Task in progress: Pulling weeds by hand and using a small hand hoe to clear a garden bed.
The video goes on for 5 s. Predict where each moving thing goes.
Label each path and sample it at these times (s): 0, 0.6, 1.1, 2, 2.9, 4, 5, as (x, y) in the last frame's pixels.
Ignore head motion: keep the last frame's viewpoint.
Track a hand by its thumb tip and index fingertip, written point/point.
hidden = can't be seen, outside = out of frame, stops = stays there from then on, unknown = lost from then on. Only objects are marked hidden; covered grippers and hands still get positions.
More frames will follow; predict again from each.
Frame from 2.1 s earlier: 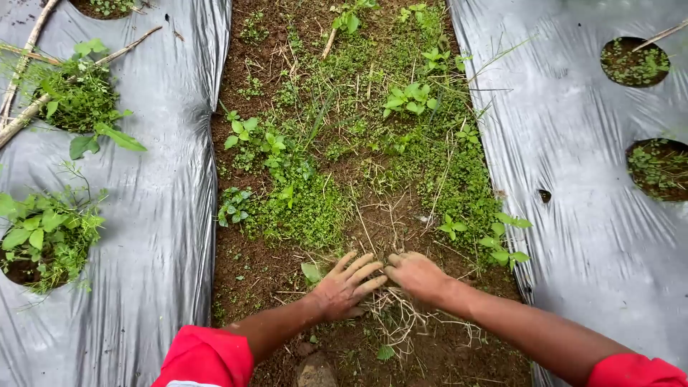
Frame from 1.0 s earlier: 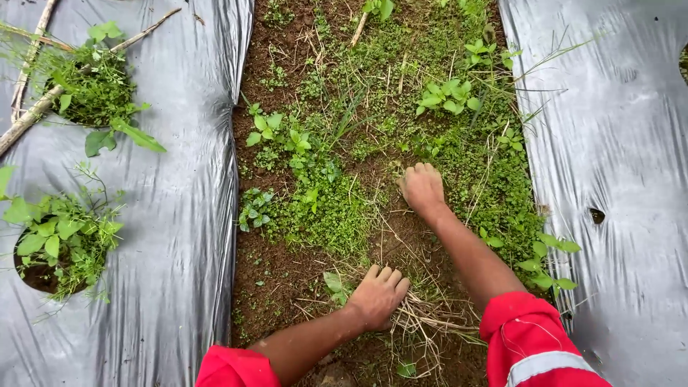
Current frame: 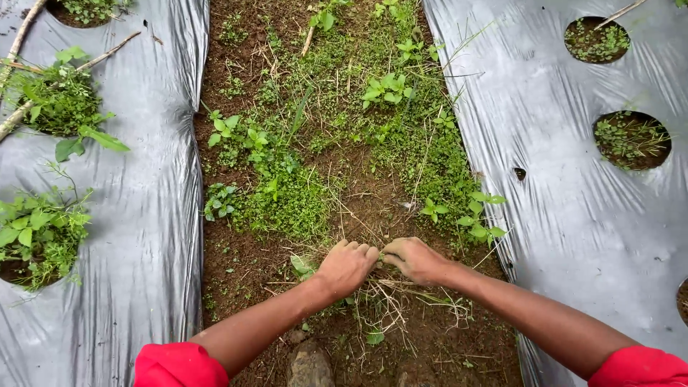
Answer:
bundle of dry stems and weeds: (382, 290) (379, 290) (379, 290) (363, 292) (377, 272) (365, 273) (373, 287)
left hand: (375, 268)/(364, 265) (369, 293)/(350, 267) (348, 307)/(356, 254) (337, 291)/(347, 252) (342, 275)/(355, 256) (335, 276)/(349, 244) (341, 289)/(351, 272)
right hand: (390, 258)/(384, 258) (375, 249)/(375, 236) (331, 206)/(337, 190) (347, 240)/(350, 242) (376, 159)/(378, 158) (377, 243)/(372, 234) (400, 231)/(399, 228)

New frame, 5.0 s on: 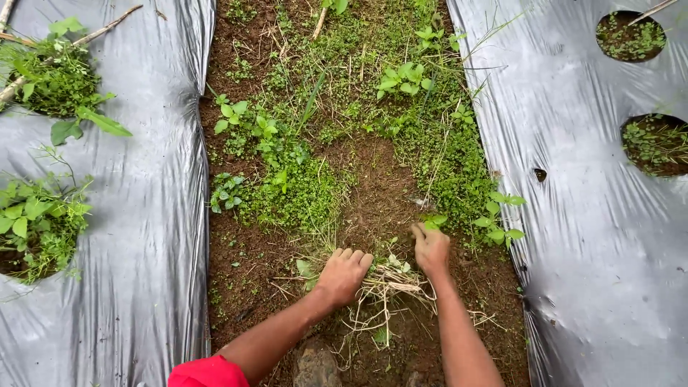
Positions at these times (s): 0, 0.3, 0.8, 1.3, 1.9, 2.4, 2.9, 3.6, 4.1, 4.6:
bundle of dry stems and weeds: (385, 284) (384, 295) (384, 295) (384, 295) (380, 293) (389, 314) (369, 313) (343, 303) (336, 305) (307, 311)
small broadleaf seedling: (434, 221) (434, 221) (434, 221) (434, 221) (434, 221) (379, 229) hidden hidden hidden hidden
left hand: (352, 285)/(363, 268) (340, 293)/(376, 264) (329, 289)/(378, 263) (339, 291)/(376, 254) (344, 300)/(358, 268) (347, 308)/(368, 287) (329, 321)/(348, 291) (308, 297)/(325, 279) (303, 297)/(333, 268) (254, 306)/(280, 294)
right hand: (415, 228)/(414, 225) (382, 199)/(381, 201) (386, 158)/(387, 156) (370, 206)/(369, 204) (420, 221)/(443, 210) (388, 240)/(384, 236) (342, 251)/(345, 226) (345, 223)/(342, 220) (338, 278)/(335, 274) (307, 249)/(322, 223)

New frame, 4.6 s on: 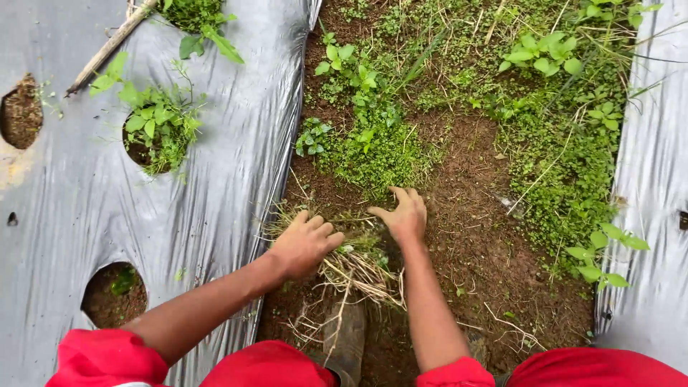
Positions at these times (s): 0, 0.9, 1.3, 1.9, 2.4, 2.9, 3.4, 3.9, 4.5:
bundle of dry stems and weeds: (353, 269) (397, 260) (416, 244) stops
left hand: (309, 248)/(333, 245) (362, 263)/(383, 236) (377, 245)/(397, 225) (382, 249)/(397, 222) stops
right hand: (368, 211)/(390, 190) (414, 184)/(416, 178) (439, 174)/(445, 167) (434, 193)/(431, 191) (433, 175)/(427, 168) (437, 150)/(432, 146) (429, 157)/(429, 148) (405, 183)/(416, 153) (481, 156)/(487, 150)

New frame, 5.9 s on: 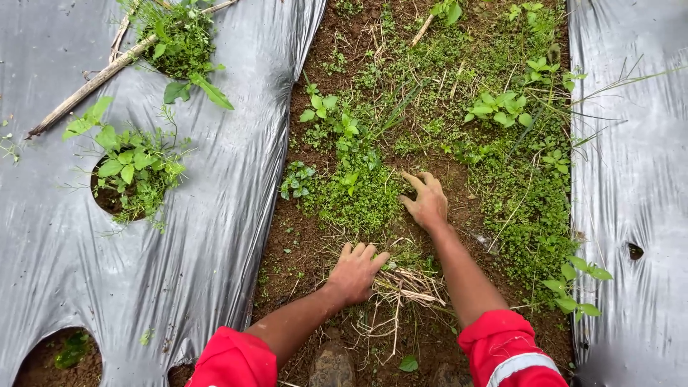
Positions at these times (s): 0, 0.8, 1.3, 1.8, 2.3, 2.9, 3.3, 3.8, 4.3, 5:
bundle of dry stems and weeds: (404, 284) (403, 285) (404, 286) (404, 286) (403, 285) (394, 288) (403, 307) stops
left hand: (367, 290)/(383, 259) (369, 291)/(385, 258) (370, 293)/(386, 259) (370, 294)/(386, 260) (370, 291)/(386, 258) (366, 292)/(392, 243) (371, 314)/(388, 271) stops
right hand: (402, 197)/(404, 176) (411, 170)/(420, 169) (403, 176)/(404, 166) (402, 172)/(409, 158) (426, 160)/(434, 162) (401, 267)/(394, 232) (374, 232)/(393, 205) (399, 217)/(401, 209) (385, 242)/(386, 239) (388, 226)/(386, 216)

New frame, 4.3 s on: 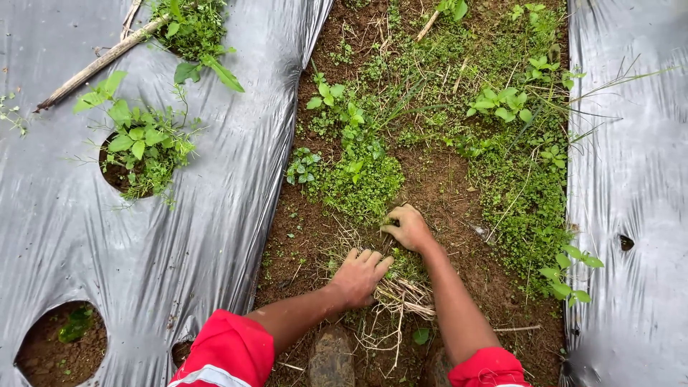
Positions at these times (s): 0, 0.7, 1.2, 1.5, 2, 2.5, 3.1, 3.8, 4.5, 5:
right hand: (384, 229)/(386, 227) (388, 214)/(387, 204) (402, 198)/(409, 196) (374, 216)/(375, 198) (367, 216)/(373, 203) (378, 202)/(385, 198) (390, 205)/(395, 201) (384, 207)/(389, 201) (363, 217)/(367, 201) (408, 205)/(422, 202)

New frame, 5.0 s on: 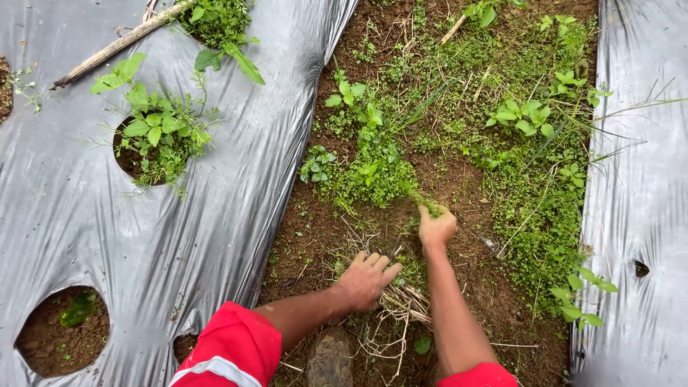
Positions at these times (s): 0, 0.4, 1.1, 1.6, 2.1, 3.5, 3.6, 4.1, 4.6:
bundle of dry stems and weeds: (403, 299) (394, 305) (379, 313) (402, 296) (375, 288) (379, 282) (378, 282) stops
tuft of tiny-leaved green weeds: (353, 193) (353, 193) (351, 194) (401, 215) (347, 193) (342, 219) (344, 197) (335, 211) (331, 172)
left hand: (375, 306)/(398, 266) (379, 308)/(396, 269) (380, 305)/(384, 278) (373, 295)/(392, 259) (359, 291)/(367, 250) (358, 289)/(371, 248) stops
right hand: (419, 211)/(433, 209) (352, 229)/(365, 210) (351, 206)/(354, 192) (395, 225)/(402, 216) (344, 198)/(358, 192) (351, 233)/(355, 215) (349, 209)/(350, 204) (348, 224)/(345, 209) (343, 189)/(342, 172)

